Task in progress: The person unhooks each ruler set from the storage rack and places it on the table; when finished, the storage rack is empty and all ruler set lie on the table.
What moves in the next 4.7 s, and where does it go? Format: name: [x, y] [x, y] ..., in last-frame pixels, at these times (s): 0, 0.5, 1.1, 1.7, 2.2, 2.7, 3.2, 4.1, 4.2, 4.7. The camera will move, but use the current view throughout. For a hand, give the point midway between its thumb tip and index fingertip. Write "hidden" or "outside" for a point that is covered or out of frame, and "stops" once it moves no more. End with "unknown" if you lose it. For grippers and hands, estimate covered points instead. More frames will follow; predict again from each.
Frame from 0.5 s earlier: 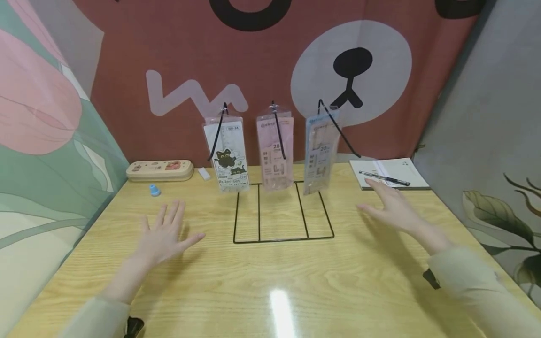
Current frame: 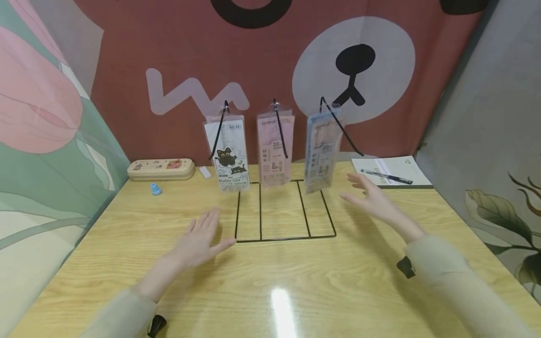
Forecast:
pale lilac ruler set pack: [322, 152] [322, 152] [325, 154] [334, 183] [387, 224] [373, 211] [361, 224] stops
blue ruler set pack: [312, 129] [312, 129] [312, 129] [312, 129] [312, 129] [312, 129] [312, 129] [312, 129] [321, 147] [323, 152]
left hand: [227, 223] [244, 224] stops
right hand: [348, 183] [335, 174] [328, 176] [339, 208] [387, 247] [388, 221] [379, 214] [330, 163] [327, 162] [326, 170]

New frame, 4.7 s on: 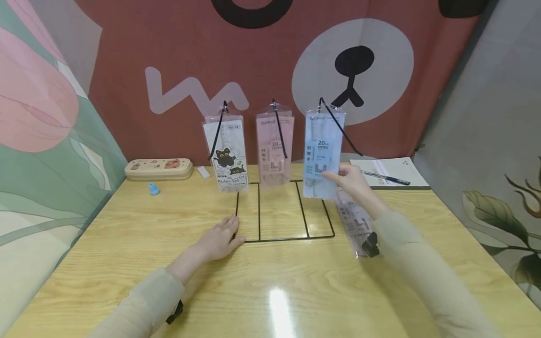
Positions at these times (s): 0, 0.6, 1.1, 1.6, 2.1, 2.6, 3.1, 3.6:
blue ruler set pack: [323, 154] [344, 193] [402, 213] [407, 215] [392, 217] stops
right hand: [325, 171] [348, 211] [404, 234] [416, 222] [405, 207] [335, 181] [296, 172] [282, 173]

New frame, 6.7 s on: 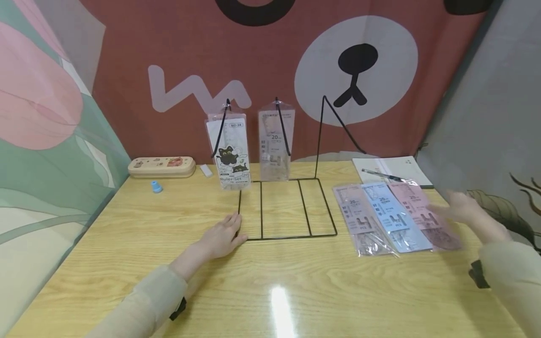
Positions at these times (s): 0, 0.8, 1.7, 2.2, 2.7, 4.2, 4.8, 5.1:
white ruler set pack with black cats: [229, 152] [229, 152] [229, 152] [229, 152] [232, 153] [186, 204] [208, 224] [211, 230]
left hand: [245, 226] [246, 226] [245, 225] [222, 183] [231, 175] [186, 218] [198, 227] [198, 197]
right hand: [436, 195] [340, 208] [321, 220] stops

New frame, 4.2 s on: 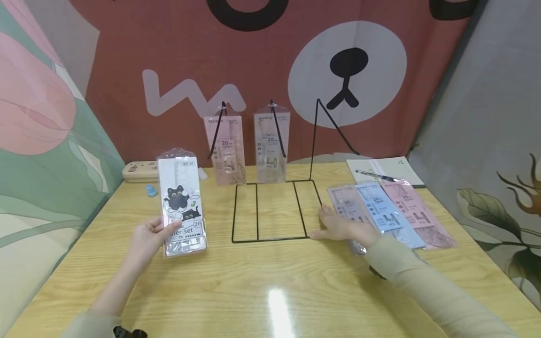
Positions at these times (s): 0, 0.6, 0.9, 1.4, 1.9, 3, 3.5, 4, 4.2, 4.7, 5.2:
white ruler set pack with black cats: [182, 204] [205, 223] [211, 225] stops
pink ruler set pack: [227, 149] [227, 149] [227, 149] [227, 149] [226, 150] [211, 199] [155, 189] [168, 223] [172, 223] [176, 227] [176, 227]
left hand: [182, 220] [194, 229] [194, 199] [213, 171] [228, 167] [217, 219] [160, 213] [162, 230] [166, 230] [196, 193] [246, 169]

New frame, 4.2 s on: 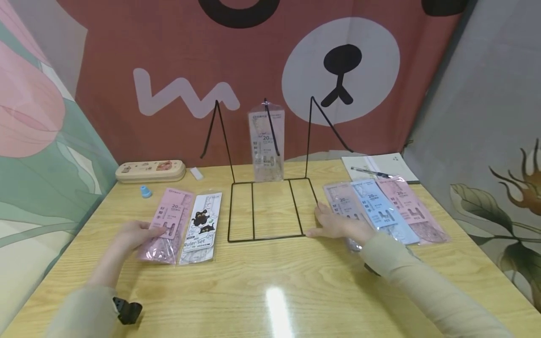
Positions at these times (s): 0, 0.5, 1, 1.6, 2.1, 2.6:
pale lilac ruler set pack: [267, 145] [267, 145] [267, 145] [267, 145] [268, 156] hidden
left hand: [161, 231] [190, 193] [240, 168] [264, 158] [270, 175] unknown

